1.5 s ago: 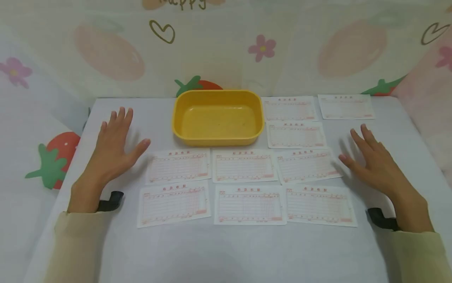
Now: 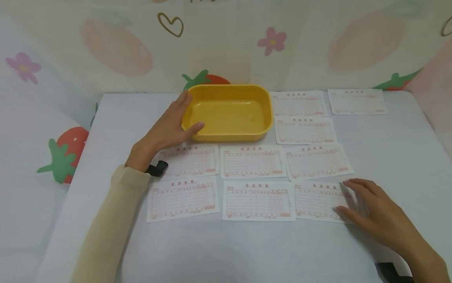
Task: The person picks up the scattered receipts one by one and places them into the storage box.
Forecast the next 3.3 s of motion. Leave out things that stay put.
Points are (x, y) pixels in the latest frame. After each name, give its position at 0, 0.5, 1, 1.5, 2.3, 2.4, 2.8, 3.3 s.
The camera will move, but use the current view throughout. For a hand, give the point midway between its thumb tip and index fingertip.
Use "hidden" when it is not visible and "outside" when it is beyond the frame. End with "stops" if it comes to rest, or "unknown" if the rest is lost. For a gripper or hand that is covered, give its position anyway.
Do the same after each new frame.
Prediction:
white receipt with red print: (328, 202) (328, 202) (328, 202) (329, 203) (330, 199) (331, 198) (340, 190) (337, 177)
right hand: (329, 194) (332, 195) (332, 197) (335, 195) (340, 197) (341, 197) (352, 193) (354, 176)

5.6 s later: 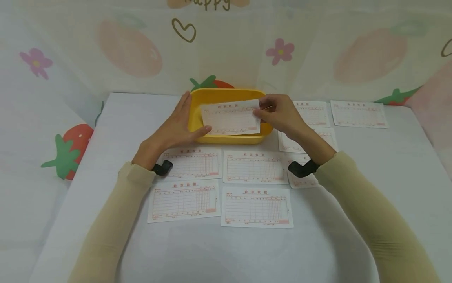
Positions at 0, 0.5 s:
white receipt with red print: (231, 118) (226, 126)

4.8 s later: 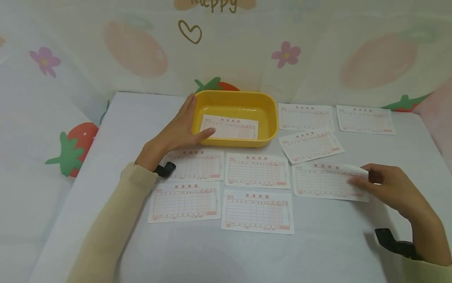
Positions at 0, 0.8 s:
white receipt with red print: (331, 182) (337, 170)
right hand: (339, 176) (350, 165)

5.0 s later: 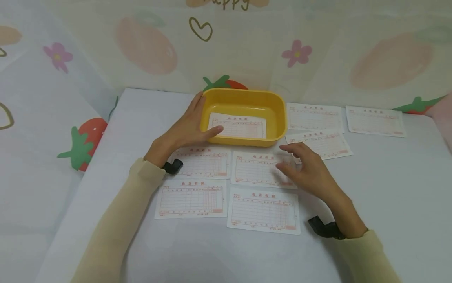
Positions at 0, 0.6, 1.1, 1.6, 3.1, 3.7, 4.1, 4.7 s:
white receipt with red print: (263, 170) (263, 170) (263, 170) (264, 169) (266, 168) (271, 161) (276, 145) (266, 118)
right hand: (272, 156) (273, 163) (272, 167) (275, 165) (284, 160) (290, 152) (297, 136) (284, 110)

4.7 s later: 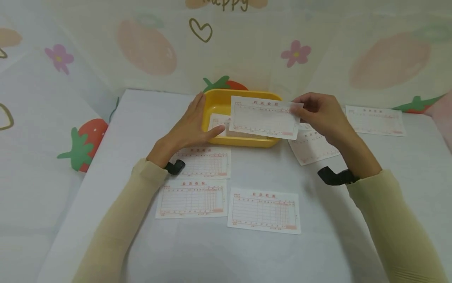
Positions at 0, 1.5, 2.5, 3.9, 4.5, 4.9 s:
white receipt with red print: (266, 118) (239, 125) stops
right hand: (283, 110) (288, 125) (279, 189) (281, 204) (285, 209) (293, 204)

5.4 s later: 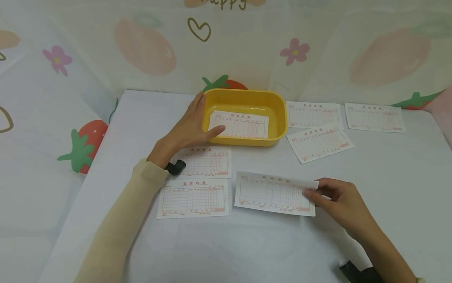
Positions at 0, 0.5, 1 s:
white receipt with red print: (275, 194) (279, 160) (275, 124)
right hand: (296, 189) (300, 157) (295, 127)

